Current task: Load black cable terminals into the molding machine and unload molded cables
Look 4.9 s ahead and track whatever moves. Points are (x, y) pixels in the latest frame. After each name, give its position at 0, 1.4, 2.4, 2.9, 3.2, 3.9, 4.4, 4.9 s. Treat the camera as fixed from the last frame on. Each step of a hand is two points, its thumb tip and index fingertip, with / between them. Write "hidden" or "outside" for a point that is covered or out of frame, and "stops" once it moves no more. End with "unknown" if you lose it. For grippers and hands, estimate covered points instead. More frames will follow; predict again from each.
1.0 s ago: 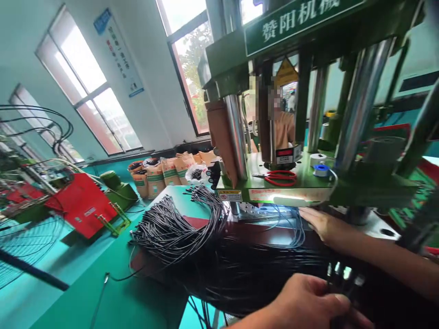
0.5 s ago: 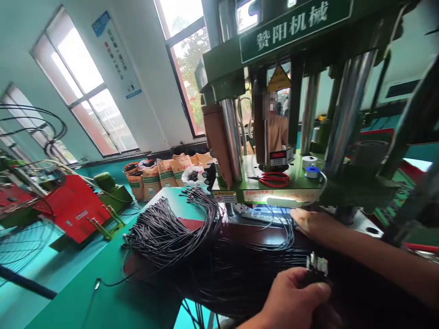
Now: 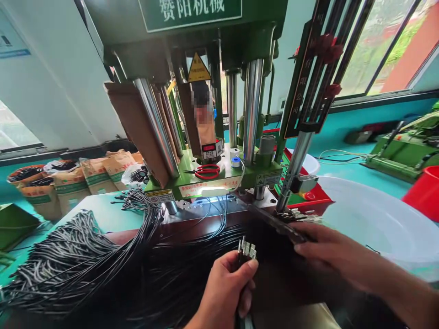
metal terminal fixture bar: (278, 225) hidden (267, 238) (274, 240) (274, 243) (278, 242) stops
bunch of black cables with metal terminals: (245, 255) (261, 255) (267, 254) (262, 252) (268, 256) (270, 257) stops
left hand: (259, 260)/(253, 266) (280, 266)/(269, 271) (279, 262)/(272, 269) (272, 251)/(266, 253) (279, 258)/(270, 263) (272, 251)/(267, 250) (272, 245)/(268, 254) (270, 242)/(271, 259)

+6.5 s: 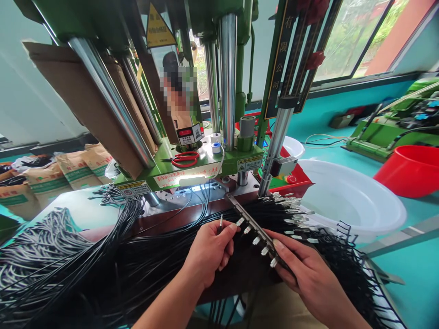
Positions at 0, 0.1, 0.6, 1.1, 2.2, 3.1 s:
metal terminal fixture bar: (257, 229) (257, 229) (257, 229) (255, 231) (255, 230) (239, 197)
bunch of black cables with metal terminals: (251, 243) (251, 243) (251, 243) (250, 244) (246, 238) (233, 211)
bunch of black cables with molded ends: (204, 196) (204, 196) (204, 196) (204, 196) (204, 196) (196, 182)
left hand: (238, 223)/(238, 234) (238, 224)/(238, 234) (238, 224)/(237, 234) (240, 220)/(237, 232) (232, 216)/(227, 227) (210, 202)/(195, 190)
right hand: (273, 241)/(260, 230) (273, 241)/(261, 230) (272, 242)/(260, 230) (270, 244)/(258, 232) (271, 242)/(259, 231) (249, 205)/(251, 214)

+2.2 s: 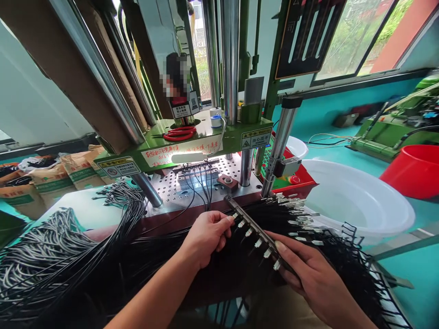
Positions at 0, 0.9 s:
metal terminal fixture bar: (259, 231) (242, 198)
bunch of black cables with metal terminals: (250, 239) (236, 212)
left hand: (235, 217)/(230, 228) (212, 202)/(198, 191)
right hand: (275, 244)/(262, 233) (252, 206)/(254, 215)

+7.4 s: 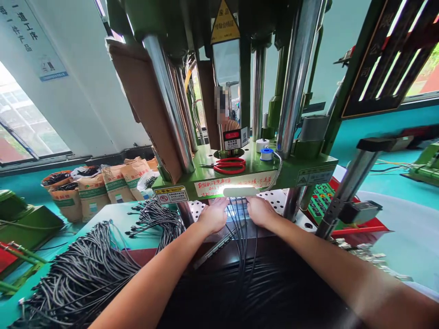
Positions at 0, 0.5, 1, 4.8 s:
left hand: (224, 212)/(231, 201) (237, 214)/(242, 201) (226, 208)/(230, 199) unknown

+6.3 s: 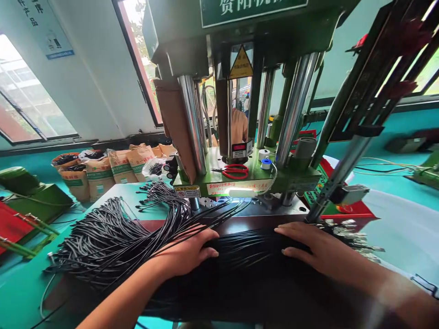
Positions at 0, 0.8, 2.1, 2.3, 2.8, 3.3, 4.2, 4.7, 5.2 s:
metal terminal fixture bar: hidden hidden hidden hidden hidden hidden (216, 222) (226, 222) (308, 232)
bunch of black cables with metal terminals: (216, 219) (220, 216) (224, 222) (223, 222) (228, 214) (223, 223) (292, 278) (273, 263) (285, 274)
large bundle of black cables: (240, 254) (230, 250) (231, 253) (231, 252) (240, 239) (250, 238) (233, 253) stops
left hand: (216, 250)/(221, 237) (215, 231)/(219, 233) (224, 242)/(224, 234) (223, 242)/(224, 236) (224, 232)/(221, 234) (223, 233)/(219, 237) (312, 291)/(298, 288) (294, 272)/(282, 272) (307, 283)/(294, 278)
right hand: (285, 249)/(275, 230) (239, 236)/(239, 236) (242, 240)/(239, 234) (243, 237)/(245, 240) (260, 234)/(255, 231) (365, 220)/(339, 218) (269, 216)/(253, 208) (250, 222)/(250, 217) (322, 238)/(304, 230)

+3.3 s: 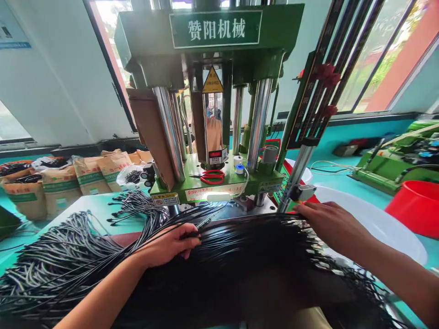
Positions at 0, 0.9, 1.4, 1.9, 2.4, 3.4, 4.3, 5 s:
metal terminal fixture bar: hidden (195, 228) (205, 228) (272, 228) (276, 243) (269, 245) (266, 247) hidden
bunch of black cables with metal terminals: (200, 228) (262, 272) (246, 261) (256, 270) (261, 270) (264, 272) (262, 268) hidden
large bundle of black cables: (226, 240) (210, 258) stops
left hand: (200, 239)/(197, 243) (276, 280)/(268, 281) (263, 267)/(254, 269) (272, 275)/(264, 272) (280, 272)/(276, 283) (283, 275)/(278, 285) (284, 269)/(275, 281) unknown
right hand: (314, 213)/(297, 213) (244, 217)/(229, 212) (228, 225)/(228, 220) (285, 232)/(271, 227) (289, 254)/(270, 243) (282, 256)/(267, 244) (281, 259)/(265, 246) unknown

